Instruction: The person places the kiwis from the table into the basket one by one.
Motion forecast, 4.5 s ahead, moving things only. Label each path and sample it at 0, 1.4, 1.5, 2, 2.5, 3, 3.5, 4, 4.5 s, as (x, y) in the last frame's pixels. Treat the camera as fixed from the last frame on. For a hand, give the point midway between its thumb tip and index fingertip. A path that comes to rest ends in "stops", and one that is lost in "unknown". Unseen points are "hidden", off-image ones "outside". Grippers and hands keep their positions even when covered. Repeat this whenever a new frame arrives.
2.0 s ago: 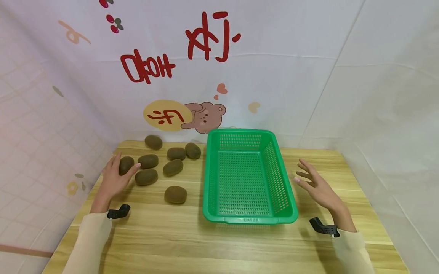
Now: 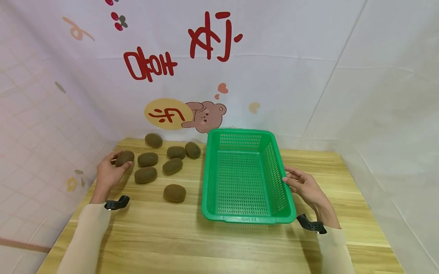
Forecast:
brown kiwi: (125, 158) (155, 154) (159, 153) (178, 150) (191, 149) (200, 149) (210, 152) (224, 168) (252, 207)
left hand: (125, 156) (156, 152) (160, 151) (180, 148) (193, 148) (203, 148) (213, 150) (221, 152) (216, 153)

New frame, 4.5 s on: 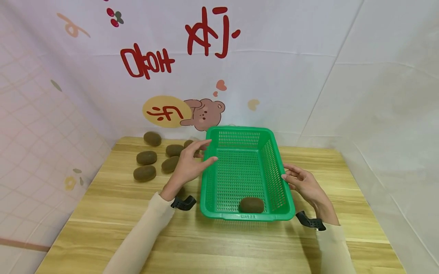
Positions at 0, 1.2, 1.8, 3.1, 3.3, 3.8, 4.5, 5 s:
brown kiwi: (175, 191) (175, 191) (175, 191) (173, 191) (173, 189) (176, 182) (183, 171) (189, 165)
left hand: (215, 150) (191, 167) (185, 181) (180, 189) (181, 188) (183, 181) (190, 170) (196, 164)

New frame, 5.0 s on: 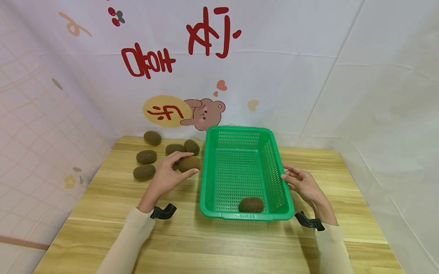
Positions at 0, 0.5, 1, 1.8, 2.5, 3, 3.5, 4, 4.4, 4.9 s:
brown kiwi: (189, 164) (198, 160) (207, 159) (219, 162) (229, 204) stops
left hand: (196, 164) (204, 160) (213, 159) (225, 162) (222, 160) (213, 156) (199, 155) (187, 155) (175, 156) (160, 157)

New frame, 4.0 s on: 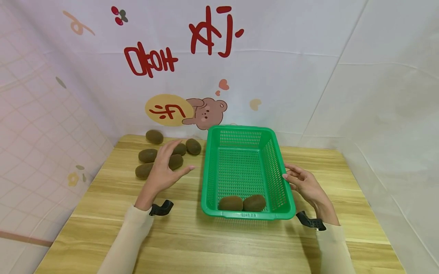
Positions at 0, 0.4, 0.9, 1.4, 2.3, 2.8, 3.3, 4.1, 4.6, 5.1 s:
brown kiwi: (145, 170) (145, 170) (145, 170) (145, 170) (146, 171) (147, 170) (150, 167) (159, 160) (165, 157) (177, 152)
left hand: (188, 154) (177, 155) (162, 156) (152, 161) (149, 169) (149, 168) (152, 165) (161, 159) (167, 155) (179, 152)

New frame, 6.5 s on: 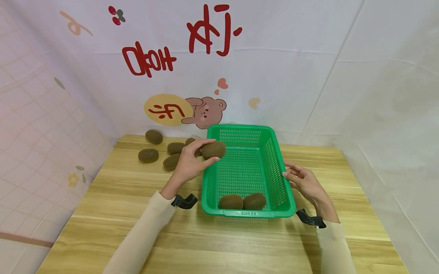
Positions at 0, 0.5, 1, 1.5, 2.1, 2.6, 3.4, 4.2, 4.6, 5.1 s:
brown kiwi: (213, 151) (258, 169) stops
brown kiwi: (171, 162) (171, 162) (171, 162) (171, 162) (171, 162) (171, 162) (171, 162) (172, 160) (175, 157) (179, 153)
left hand: (216, 150) (222, 154) (211, 148) (198, 147) (186, 150) (180, 153) (175, 160) (175, 158) (177, 155) (182, 152)

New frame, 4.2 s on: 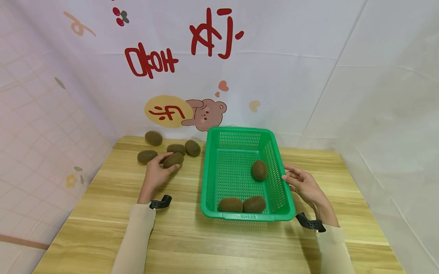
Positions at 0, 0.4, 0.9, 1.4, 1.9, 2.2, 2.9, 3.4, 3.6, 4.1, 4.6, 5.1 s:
brown kiwi: (173, 161) (175, 157) (179, 154) (185, 154) (194, 155) (198, 156) (211, 158) (221, 159) (222, 162) (262, 187) stops
left hand: (175, 159) (177, 156) (182, 153) (188, 153) (197, 155) (200, 156) (214, 157) (224, 159) (225, 160) (214, 152) (200, 143) (188, 142)

